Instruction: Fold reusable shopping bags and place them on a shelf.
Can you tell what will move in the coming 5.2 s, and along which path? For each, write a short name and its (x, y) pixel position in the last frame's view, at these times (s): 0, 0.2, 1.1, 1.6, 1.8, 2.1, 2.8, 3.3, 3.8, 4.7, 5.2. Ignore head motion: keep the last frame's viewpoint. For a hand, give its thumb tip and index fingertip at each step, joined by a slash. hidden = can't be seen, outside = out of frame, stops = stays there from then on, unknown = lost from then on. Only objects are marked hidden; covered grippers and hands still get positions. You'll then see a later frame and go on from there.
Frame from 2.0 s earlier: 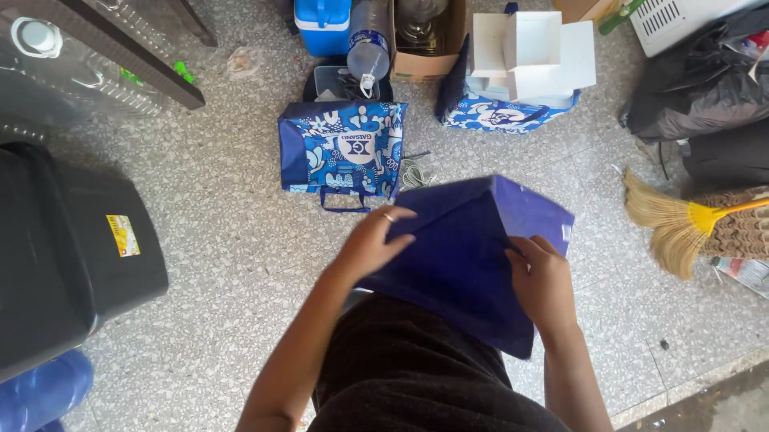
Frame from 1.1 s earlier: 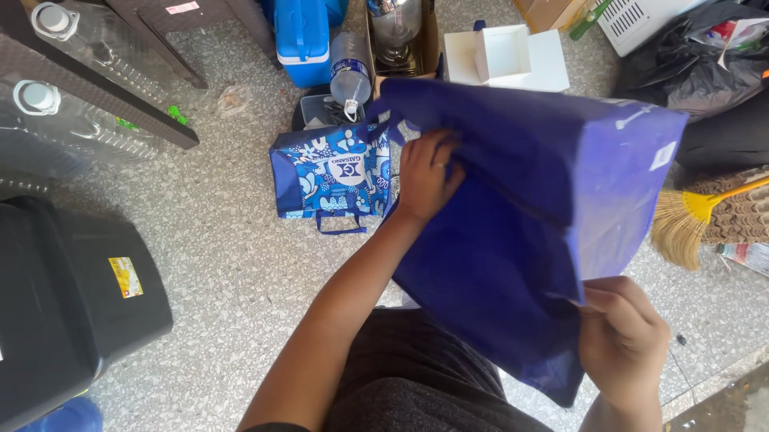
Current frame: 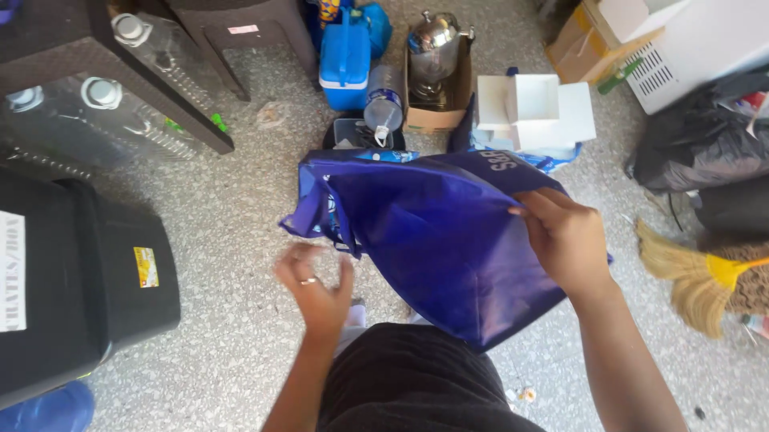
dark blue S&R shopping bag: (451, 238) (465, 240) (434, 287) (411, 289) (421, 280) (432, 286) (454, 269) (456, 247) (483, 186) (483, 229) (497, 236)
left hand: (351, 257)/(326, 247) (389, 286)/(367, 267) (312, 293)/(323, 295) (350, 270)/(354, 213) (374, 263)/(391, 261) (363, 267)/(391, 258) (409, 307)/(411, 292) (437, 254)/(439, 197) (420, 236)/(410, 209) (441, 284)/(430, 243) (442, 278)/(448, 263)
right hand: (519, 208)/(514, 198) (517, 230)/(501, 219) (480, 284)/(468, 279) (447, 270)/(434, 265) (446, 290)/(445, 271) (503, 321)/(572, 280) (534, 300)/(551, 304) (461, 277)/(474, 277) (472, 275)/(484, 273) (514, 253)/(522, 277) (545, 258)/(549, 223)

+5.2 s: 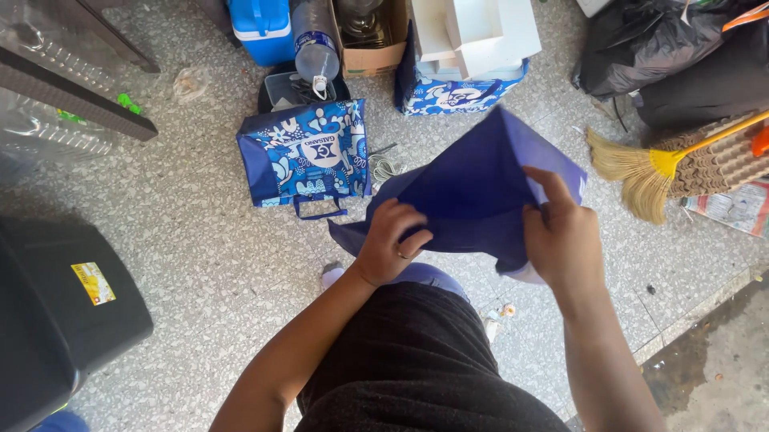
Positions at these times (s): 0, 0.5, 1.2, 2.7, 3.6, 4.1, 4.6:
dark blue S&R shopping bag: (475, 192) (448, 246) (418, 218) (409, 233) (397, 239) (370, 234) (379, 240)
left hand: (423, 245)/(427, 230) (432, 305)/(446, 297) (410, 283)/(412, 271) (376, 280)/(371, 240) (375, 284)/(377, 232) (377, 293)/(388, 238) (385, 276)/(394, 251)
right hand: (529, 207)/(527, 169) (476, 222)/(477, 156) (449, 241)/(442, 238) (486, 250)/(514, 257) (459, 224)/(471, 189) (416, 321)/(390, 295) (436, 265)/(414, 235)

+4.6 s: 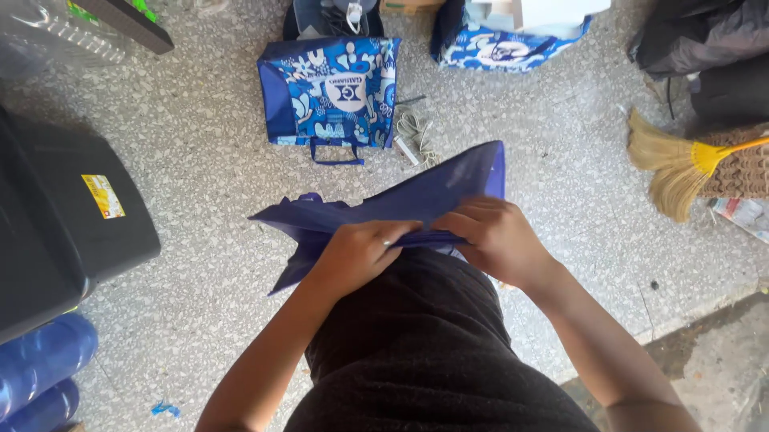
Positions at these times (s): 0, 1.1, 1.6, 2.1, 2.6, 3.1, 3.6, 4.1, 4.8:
dark blue S&R shopping bag: (402, 210) (401, 223) (399, 220) (375, 223) (393, 204) (378, 233) (382, 225) (392, 202) (376, 216)
left hand: (401, 249)/(415, 224) (297, 250)/(295, 240) (280, 258)/(282, 246) (245, 284)/(245, 269) (261, 268)/(255, 258) (263, 268)/(264, 262) (279, 370)/(291, 311) (379, 284)/(390, 223) (402, 280)/(371, 197)
right hand: (459, 245)/(443, 211) (497, 205)/(505, 168) (546, 188)/(483, 194) (476, 194)/(467, 188) (519, 186)/(525, 164) (458, 206)/(428, 136) (460, 291)/(445, 274) (419, 271)/(401, 262) (429, 244)/(407, 227)

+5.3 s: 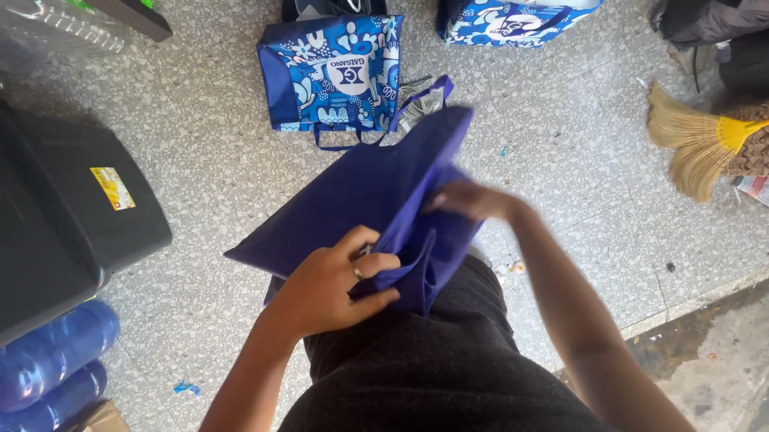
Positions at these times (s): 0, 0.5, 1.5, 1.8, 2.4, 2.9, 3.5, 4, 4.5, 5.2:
dark blue S&R shopping bag: (367, 214) (348, 209) (333, 199) (326, 210) (343, 208) (406, 199) (399, 212) (371, 137) (421, 228) (376, 174)
left hand: (386, 295)/(395, 267) (363, 259)/(356, 203) (365, 247)/(369, 195) (375, 314)/(350, 231) (306, 308)/(281, 236) (282, 216)/(280, 201) (291, 265)/(293, 251) (113, 164)/(101, 134) (117, 411)/(87, 405) (210, 151)/(231, 141)
right hand: (431, 213)/(424, 212) (424, 271)/(403, 254) (388, 294)/(371, 278) (391, 302)/(352, 218) (458, 210)/(432, 203) (526, 212)/(517, 211) (495, 207)/(492, 209) (698, 100)/(647, 77) outside/(753, 323) (496, 185)/(480, 187)

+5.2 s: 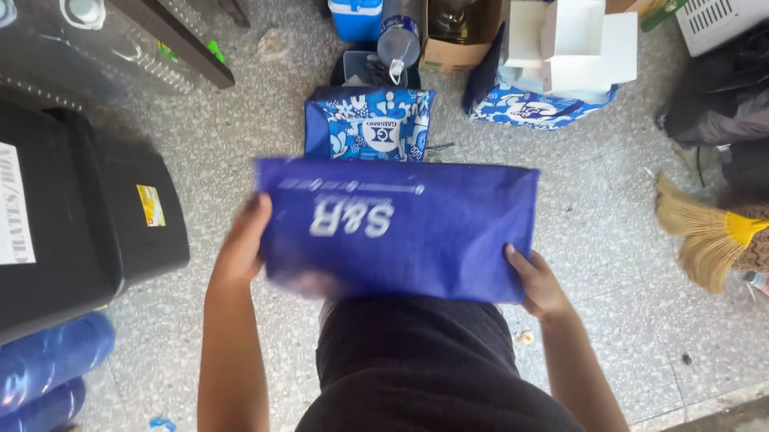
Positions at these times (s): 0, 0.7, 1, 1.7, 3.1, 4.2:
dark blue S&R shopping bag: (399, 228) (395, 192) (391, 245) (378, 196) (395, 178) (121, 135)
left hand: (263, 197)/(280, 191) (303, 177)/(292, 183) (316, 259)/(297, 272) (296, 232)/(308, 241) (379, 186)/(376, 175) (49, 183)/(88, 166)
right hand: (511, 247)/(496, 249) (480, 177)/(497, 177) (465, 255)/(482, 239) (471, 202)/(461, 193) (450, 119)/(425, 113) (144, 85)/(160, 84)

